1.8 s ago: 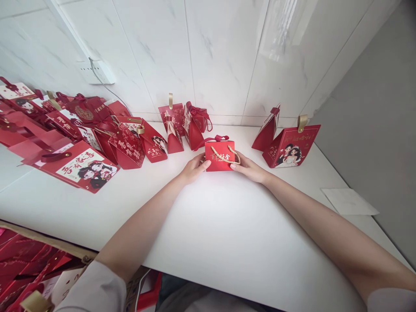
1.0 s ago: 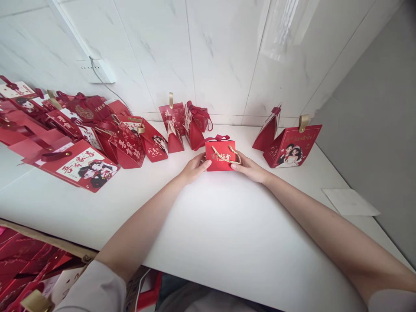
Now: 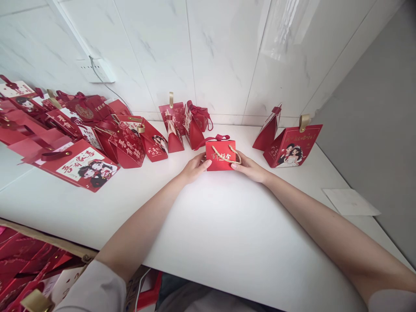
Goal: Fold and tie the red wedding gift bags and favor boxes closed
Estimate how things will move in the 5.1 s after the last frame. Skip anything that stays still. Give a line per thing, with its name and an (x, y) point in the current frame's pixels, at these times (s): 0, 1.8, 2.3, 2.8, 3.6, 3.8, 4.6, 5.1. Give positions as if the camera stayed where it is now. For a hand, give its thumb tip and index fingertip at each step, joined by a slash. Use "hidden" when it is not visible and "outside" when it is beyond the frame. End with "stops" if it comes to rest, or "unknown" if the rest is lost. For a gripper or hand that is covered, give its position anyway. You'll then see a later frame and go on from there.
red favor box with ribbon bow and gold rope handles: (221, 154) hidden (226, 151) (227, 155) (230, 177) (226, 179) (221, 177) (218, 162)

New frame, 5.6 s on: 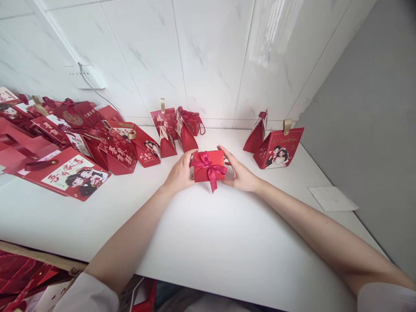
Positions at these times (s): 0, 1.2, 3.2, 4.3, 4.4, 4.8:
left hand: (202, 177)/(198, 150) (172, 151)/(173, 141) unknown
right hand: (222, 180)/(220, 147) (234, 154)/(227, 148) (230, 167)/(230, 167) (225, 167)/(225, 168) (226, 166)/(225, 167) (225, 162)/(223, 164)

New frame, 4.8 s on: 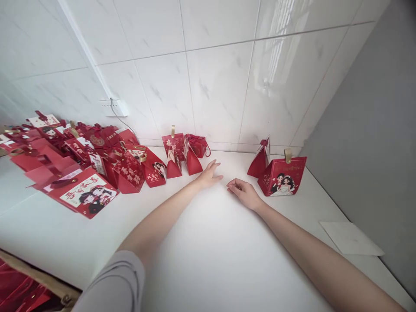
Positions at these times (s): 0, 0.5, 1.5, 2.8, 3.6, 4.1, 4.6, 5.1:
red favor box with ribbon bow and red rope handles: (197, 146) (199, 144) (221, 177) (214, 221) (221, 219) (224, 221) (225, 222) (221, 227)
left hand: (222, 176)/(220, 163) (223, 161)/(216, 152) (212, 164)/(210, 155) (197, 203)/(190, 210) (208, 229)/(209, 236) (212, 228)/(213, 239) (211, 235)/(211, 247) unknown
right hand: (230, 185)/(229, 187) (233, 181)/(231, 180) (240, 175)/(235, 165) (225, 194)/(222, 200) (240, 219)/(245, 214) (236, 211)/(242, 217) (237, 206)/(247, 213) (231, 212)/(240, 218)

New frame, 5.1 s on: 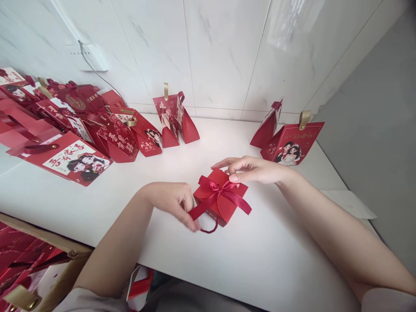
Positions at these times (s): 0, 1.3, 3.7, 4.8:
red favor box with ribbon bow and red rope handles: (220, 195) (223, 196) (206, 195) (206, 196)

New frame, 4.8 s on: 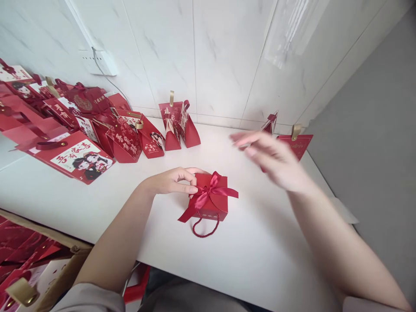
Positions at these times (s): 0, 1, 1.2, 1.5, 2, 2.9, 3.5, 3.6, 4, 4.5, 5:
red favor box with ribbon bow and red rope handles: (209, 196) (206, 199) (212, 194) (211, 194) (212, 192) (211, 190) (216, 187) (215, 187) (218, 189) (220, 192) (219, 193)
left hand: (200, 193)/(191, 199) (205, 178)/(189, 189) (209, 176)/(193, 187) (206, 175)/(191, 185) (204, 176)/(191, 185) (199, 176)/(186, 185) (190, 157)/(187, 177) (196, 164)/(192, 197) (207, 192)/(201, 201) (201, 200)/(191, 201) (204, 204)/(201, 211)
right hand: (239, 159)/(227, 153) (223, 191)/(226, 197) (226, 187)/(227, 191) (224, 186)/(228, 193) (225, 183)/(231, 193) (227, 183)/(231, 193) (233, 183)/(235, 191) (233, 183)/(236, 191) (231, 177)/(238, 191) (231, 180)/(236, 192) (232, 176)/(238, 192)

